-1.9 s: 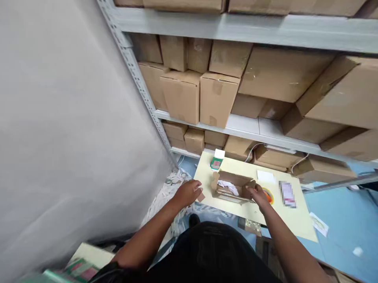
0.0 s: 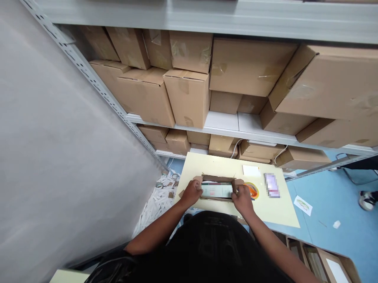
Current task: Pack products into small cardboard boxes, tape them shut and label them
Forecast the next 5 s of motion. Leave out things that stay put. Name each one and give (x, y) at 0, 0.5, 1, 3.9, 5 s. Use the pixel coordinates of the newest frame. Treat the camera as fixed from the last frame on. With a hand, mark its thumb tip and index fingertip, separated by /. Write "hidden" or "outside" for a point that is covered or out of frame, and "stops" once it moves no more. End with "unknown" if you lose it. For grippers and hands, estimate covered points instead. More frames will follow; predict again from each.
small brown cardboard box: (217, 189) (218, 189) (211, 197) outside (185, 249)
green and white product carton: (217, 190) (216, 190) (213, 203) outside (182, 269)
left hand: (200, 191)/(200, 185) (203, 192)/(204, 192) (194, 219)/(198, 214) unknown
right hand: (234, 193)/(235, 188) (231, 193)/(232, 194) (228, 192)/(228, 193) outside (209, 245)/(209, 247)

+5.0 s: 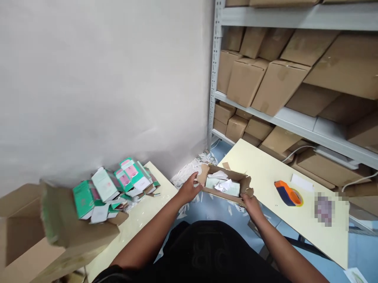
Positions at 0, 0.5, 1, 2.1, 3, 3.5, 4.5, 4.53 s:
small brown cardboard box: (224, 185) (246, 165) (252, 163) (255, 158) stops
green and white product carton: (224, 187) (244, 166) (250, 164) (255, 159) hidden hidden hidden hidden
crumpled white packing paper: (223, 185) (244, 166) (252, 163) (255, 158) hidden hidden hidden hidden
orange and blue tape dispenser: (289, 193) (289, 193) (289, 193) (289, 193) (289, 193) (287, 191) (252, 158) (252, 158)
left hand: (202, 184)/(200, 173) (231, 160)/(233, 158) (238, 156)/(240, 152) (243, 153)/(245, 149) (242, 155)/(245, 153) (243, 152)/(246, 149) (247, 142)/(248, 149) (247, 143)/(247, 149)
right hand: (242, 193)/(240, 197) (260, 173)/(258, 176) (267, 176)/(268, 176) (266, 166)/(266, 168) (267, 167)/(267, 167) (275, 174)/(274, 174) (255, 150)/(259, 157) (255, 149)/(259, 156)

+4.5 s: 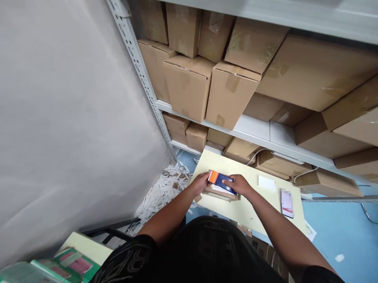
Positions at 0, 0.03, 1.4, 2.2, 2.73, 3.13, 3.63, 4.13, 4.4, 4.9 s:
small brown cardboard box: (222, 191) (222, 191) (222, 189) (224, 186) (223, 185) (223, 185) (227, 187) (233, 183) stops
orange and blue tape dispenser: (221, 182) (222, 181) (226, 183) (253, 199) (258, 197) (259, 197) (260, 197) (257, 195) (262, 205) (259, 220)
left hand: (212, 171)/(215, 177) (212, 172)/(214, 178) (213, 174)/(212, 167) (213, 173)/(212, 166) (208, 173)/(207, 167) (208, 193)/(207, 177) (216, 176)/(213, 181) (236, 190)/(236, 191) (257, 189)/(254, 191) (254, 199)/(249, 203)
right hand: (222, 181)/(228, 186) (222, 181)/(228, 186) (224, 181)/(232, 185) (250, 192)/(258, 200) (260, 197)/(260, 205) (243, 206)/(247, 192) (240, 183)/(240, 189) (254, 203)/(255, 201) (260, 213)/(258, 211) (261, 223)/(256, 233)

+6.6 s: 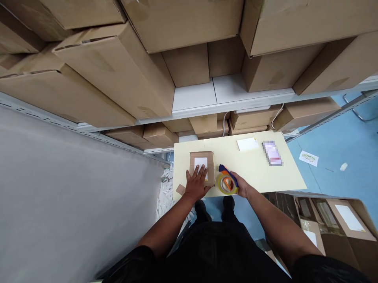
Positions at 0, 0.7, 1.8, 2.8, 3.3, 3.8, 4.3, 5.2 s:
small brown cardboard box: (202, 168) (204, 172) (210, 165) (208, 171) (209, 170) (210, 169) (211, 170) (212, 173)
orange and blue tape dispenser: (227, 180) (231, 176) (230, 199) (242, 185) (250, 197) (245, 149) (198, 94) (201, 89)
left hand: (212, 186)/(208, 169) (213, 187)/(213, 169) (221, 183)/(215, 164) (218, 188)/(217, 167) unknown
right hand: (230, 173)/(224, 179) (234, 168)/(228, 174) (236, 190)/(228, 193) (230, 181)/(236, 182) (252, 186)/(248, 192) (251, 145)/(251, 154) (194, 96)/(205, 92) (226, 170)/(227, 167)

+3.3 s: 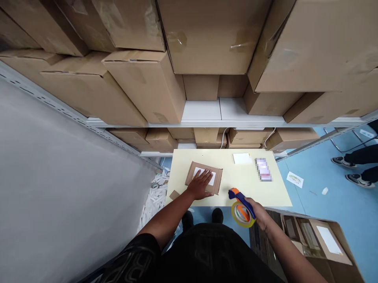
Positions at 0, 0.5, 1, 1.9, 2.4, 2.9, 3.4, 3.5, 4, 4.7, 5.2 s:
orange and blue tape dispenser: (242, 208) (241, 161) (206, 109) (209, 107) stops
white adhesive label: (242, 158) (242, 158) (242, 158) (242, 158) (242, 158) (242, 158) (242, 156) (241, 156) (240, 154) (242, 155) (232, 157)
right hand: (244, 197)/(241, 203) (247, 158)/(247, 166) (203, 111)/(213, 109) (223, 179)/(223, 177) (229, 186)/(228, 185) (245, 190)/(242, 194) (254, 187)/(251, 191) (254, 186)/(250, 190) (252, 171)/(248, 171) (241, 163)/(234, 155) (237, 161)/(232, 153)

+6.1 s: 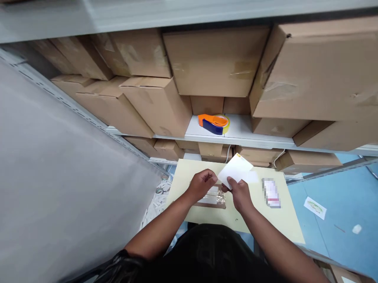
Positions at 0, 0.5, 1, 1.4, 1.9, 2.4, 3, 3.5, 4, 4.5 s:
white adhesive label: (235, 171) (213, 187) (219, 189) (223, 188) (222, 190) (215, 191) (202, 200) (208, 199) stops
white label backing paper: hidden hidden hidden hidden hidden hidden (188, 191) (138, 200) (158, 194) hidden
left hand: (217, 177)/(216, 180) (190, 195)/(192, 196) (198, 199)/(199, 201) (205, 197)/(205, 199) (208, 196)/(208, 199) (207, 198)/(207, 201) (186, 205)/(186, 207) (139, 204)/(142, 208) (153, 193)/(153, 194) (132, 197)/(134, 194)
right hand: (227, 177)/(225, 180) (201, 194)/(202, 195) (206, 197)/(204, 198) (212, 195)/(210, 197) (212, 196)/(211, 198) (216, 198)/(225, 191) (210, 197)/(209, 201) (211, 197)/(210, 199) stops

